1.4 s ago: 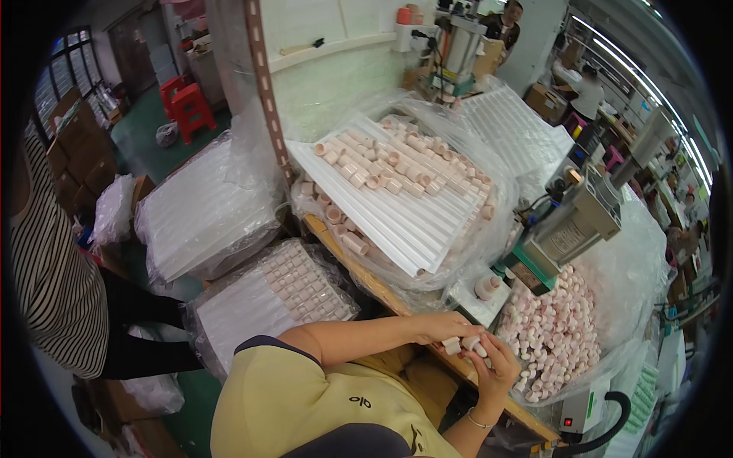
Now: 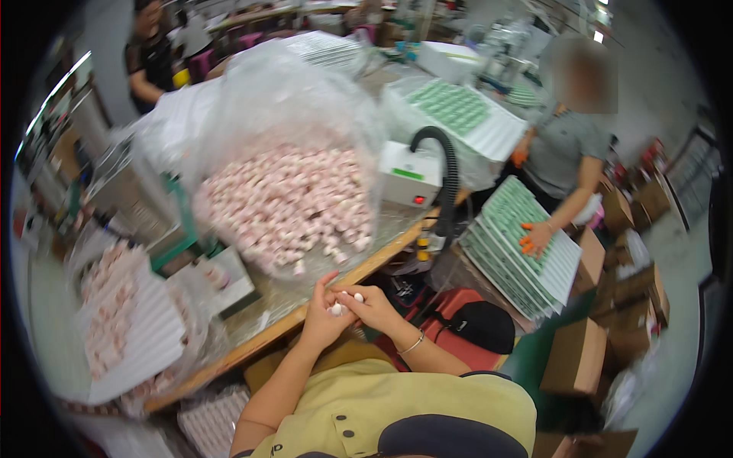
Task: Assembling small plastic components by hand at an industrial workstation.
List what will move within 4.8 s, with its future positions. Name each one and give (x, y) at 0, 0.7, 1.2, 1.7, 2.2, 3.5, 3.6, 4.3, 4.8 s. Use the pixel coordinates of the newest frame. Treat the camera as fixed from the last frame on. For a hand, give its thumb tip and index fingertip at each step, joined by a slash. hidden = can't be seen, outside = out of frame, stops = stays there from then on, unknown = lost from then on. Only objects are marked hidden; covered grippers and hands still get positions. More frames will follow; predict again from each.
bunch of pink dropper caps: (346, 303) (420, 277) (394, 291) (226, 421) (215, 456) hidden hidden hidden hidden
left hand: (359, 311)/(339, 275) (429, 286)/(428, 271) (410, 300)/(408, 281) (240, 424)/(225, 411) outside/(210, 457) (145, 409)/(133, 407) (129, 374)/(118, 367) (134, 329)/(129, 318) (129, 326)/(119, 311)
right hand: (341, 295)/(334, 290) (441, 260)/(420, 265) (414, 273)/(393, 278) (311, 293)/(307, 303) (262, 329)/(265, 329) (314, 246)/(313, 236) (306, 250)/(307, 242) (309, 258)/(303, 250) (310, 261)/(309, 250)

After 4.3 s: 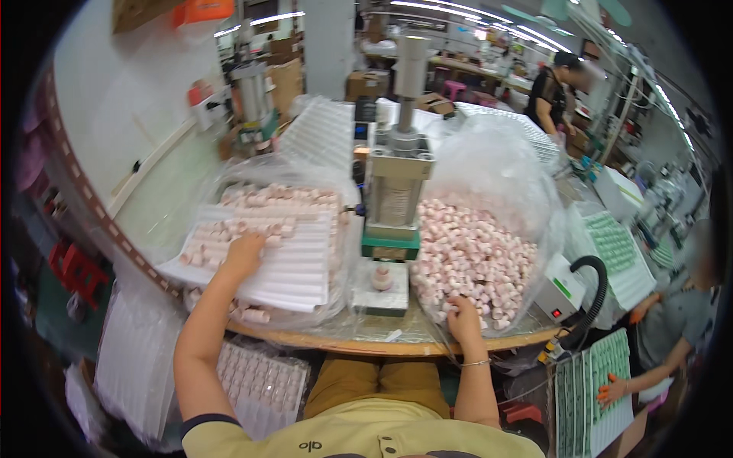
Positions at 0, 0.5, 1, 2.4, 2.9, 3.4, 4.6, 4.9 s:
pink dropper cap: (381, 277) (381, 277) (381, 277) (381, 277) (355, 277) (309, 279) (373, 313) (384, 332)
pink plastic sleeve: hidden (261, 241) (387, 300) (396, 301) (384, 268) (380, 276) stops
pink insert with white bulb: hidden (463, 311) (400, 301) (403, 300) (383, 264) stops
pink insert with white bulb: hidden hidden hidden hidden hidden (441, 314) (420, 310) (423, 321)
left hand: (257, 257)/(261, 246) (263, 254)/(264, 237) (381, 290)/(390, 300) (394, 307)/(389, 289) (339, 260)/(351, 258) (307, 263)/(319, 260) (393, 313)/(398, 307) (397, 314)/(403, 321)
right hand: (453, 311)/(452, 301) (457, 314)/(461, 305) (407, 309)/(405, 293) (405, 299)/(403, 298) (380, 279)/(383, 264) (442, 319)/(446, 309) (412, 323)/(412, 304) (418, 332)/(420, 317)

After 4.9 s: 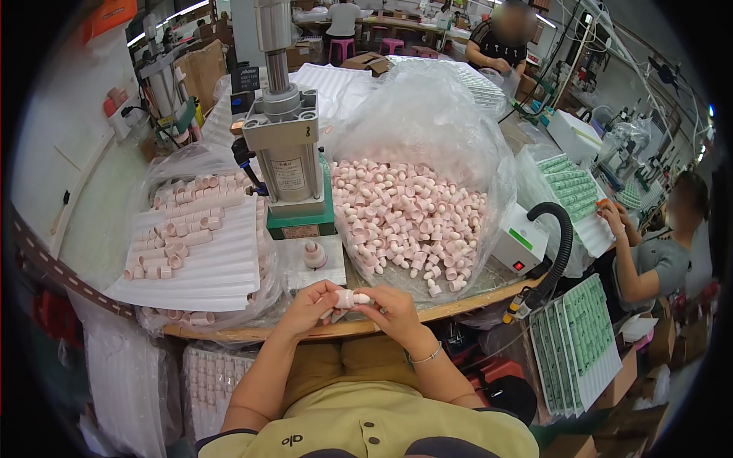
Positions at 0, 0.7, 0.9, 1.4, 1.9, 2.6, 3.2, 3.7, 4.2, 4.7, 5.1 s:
pink dropper cap: (328, 314) (290, 278) (281, 268) (198, 283) hidden hidden (311, 300) (312, 296) (316, 311) (316, 313) (325, 326)
pink plastic sleeve: (314, 254) (315, 247) (292, 255) (215, 275) hidden hidden hidden hidden hidden hidden hidden
pink insert with white bulb: (312, 246) (313, 242) (286, 249) (205, 265) hidden hidden hidden hidden hidden hidden hidden
pink plastic sleeve: (344, 299) (336, 246) (313, 250) stops
pink insert with white bulb: (360, 299) (337, 241) (310, 243) stops
pink plastic sleeve: hidden hidden hidden hidden hidden (179, 230) (331, 298) (335, 305) (332, 328) (338, 320) (346, 324)
pink insert with white bulb: hidden hidden hidden hidden (430, 285) (418, 284) (352, 294) (352, 303) (342, 327) (350, 320) (355, 320)
left hand: (337, 293)/(345, 299) (313, 245)/(305, 234) (282, 248)/(283, 241) (191, 274)/(201, 247) (185, 233)/(178, 219) (185, 238)/(179, 221) (333, 316)/(331, 291) (332, 307)/(336, 282) (325, 310)/(332, 317) (333, 315)/(336, 317) (347, 330)/(341, 317)
right hand: (362, 309)/(359, 293) (337, 256)/(345, 243) (314, 256)/(323, 240) (414, 271)/(429, 254) (426, 295)/(436, 281) (414, 293)/(423, 289) (348, 307)/(348, 290) (351, 316)/(345, 301) (353, 331)/(346, 320) (353, 329)/(348, 316) (359, 319)/(357, 316)

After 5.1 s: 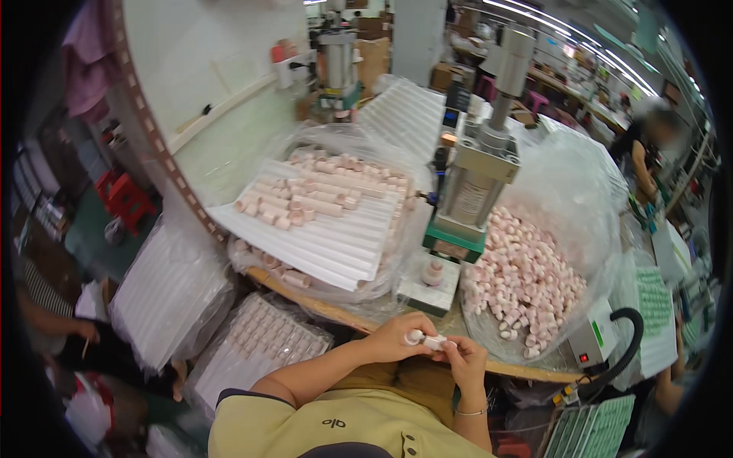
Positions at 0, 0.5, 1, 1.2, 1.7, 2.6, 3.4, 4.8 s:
pink dropper cap: (413, 337) (415, 326) (393, 269) (391, 275) (447, 354) (505, 406) (261, 362) hidden
pink plastic sleeve: (433, 274) (433, 274) (409, 263) (417, 276) (460, 362) hidden hidden hidden
pink insert with white bulb: (435, 266) (435, 266) (406, 260) (408, 269) hidden hidden hidden hidden
pink plastic sleeve: (432, 342) (441, 325) (438, 269) stops
pink insert with white bulb: (442, 342) (455, 328) (439, 265) stops
left hand: (430, 348)/(431, 335) (432, 329)/(430, 303) (419, 272)/(405, 246) (417, 285)/(406, 252) (460, 376)/(473, 331) (504, 414)/(517, 396) (265, 365)/(258, 354) (287, 226)/(285, 214)
right hand: (444, 344)/(442, 340) (450, 328)/(450, 322) (434, 274)/(441, 265) (432, 274)/(440, 265) (465, 353)/(464, 353) (533, 392)/(522, 390) (479, 347)/(470, 355) (498, 331)/(509, 329)

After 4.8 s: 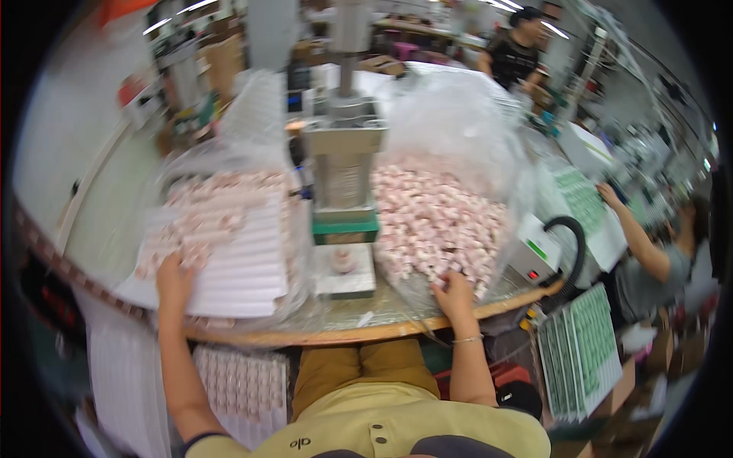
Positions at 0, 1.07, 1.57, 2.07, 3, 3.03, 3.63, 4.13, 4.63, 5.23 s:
pink plastic sleeve: (183, 259) (382, 318) (374, 323) (385, 324) (366, 253) (360, 250) (344, 260) stops
pink insert with white bulb: (441, 283) (398, 319) (390, 325) (403, 327) (367, 249) (362, 245) (344, 251) stops
pink plastic sleeve: hidden hidden hidden hidden hidden hidden hidden (248, 218) (372, 299) (379, 301)
pink insert with white bulb: hidden hidden hidden hidden hidden hidden hidden (463, 288) (383, 301) (393, 302)
left hand: (194, 270)/(188, 258) (375, 312)/(383, 310) (370, 313)/(374, 319) (373, 306)/(378, 318) (343, 247)/(339, 244) (333, 245)/(334, 245) (243, 223)/(244, 209) (255, 230)/(253, 213) (367, 300)/(370, 301) (374, 301)/(370, 297)
right hand: (438, 287)/(448, 281) (397, 325)/(391, 309) (389, 327)/(388, 313) (396, 332)/(393, 320) (364, 258)/(368, 247) (358, 259)/(362, 247) (437, 284)/(444, 268) (451, 293)/(462, 279) (384, 309)/(383, 293) (386, 308)/(389, 293)

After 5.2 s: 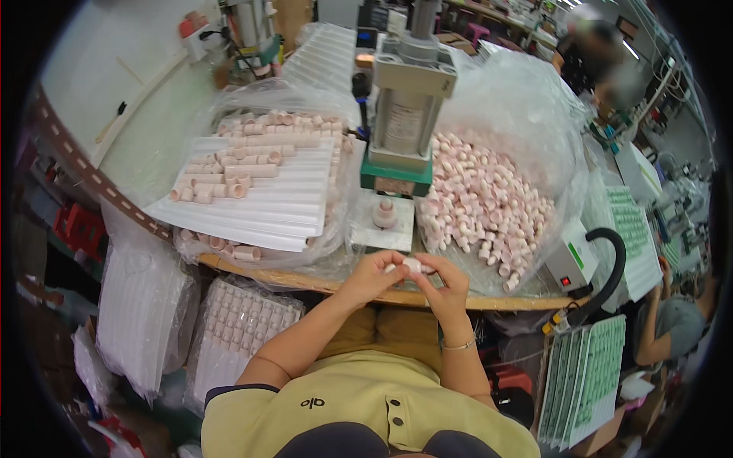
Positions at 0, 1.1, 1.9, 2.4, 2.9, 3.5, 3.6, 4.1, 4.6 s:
pink plastic sleeve: (411, 266) (387, 215) (387, 215) (387, 215) (387, 215) (387, 215) (387, 215) (344, 204) hidden
pink insert with white bulb: (426, 269) (388, 206) (388, 206) (388, 206) (388, 206) (388, 206) (388, 206) hidden hidden
pink plastic sleeve: hidden hidden (390, 253) (408, 257) (409, 269) (410, 254) (408, 242) (391, 212) (388, 216)
pink insert with white bulb: hidden hidden (456, 254) (423, 260) (420, 270) (421, 256) (425, 245) (390, 206) (391, 204)
left hand: (406, 264)/(403, 259) (274, 174)/(277, 159) (388, 262)/(391, 238) (404, 260)/(403, 253) (403, 278)/(400, 263) (404, 254)/(402, 258) (405, 235)/(396, 231) (328, 193)/(335, 189) (286, 149)/(294, 135)
right hand: (418, 274)/(423, 259) (468, 250)/(478, 235) (449, 264)/(458, 250) (414, 269)/(421, 252) (422, 263)/(418, 266) (411, 264)/(418, 248) (419, 250)/(424, 237) (390, 223)/(401, 203) (465, 283)/(477, 272)

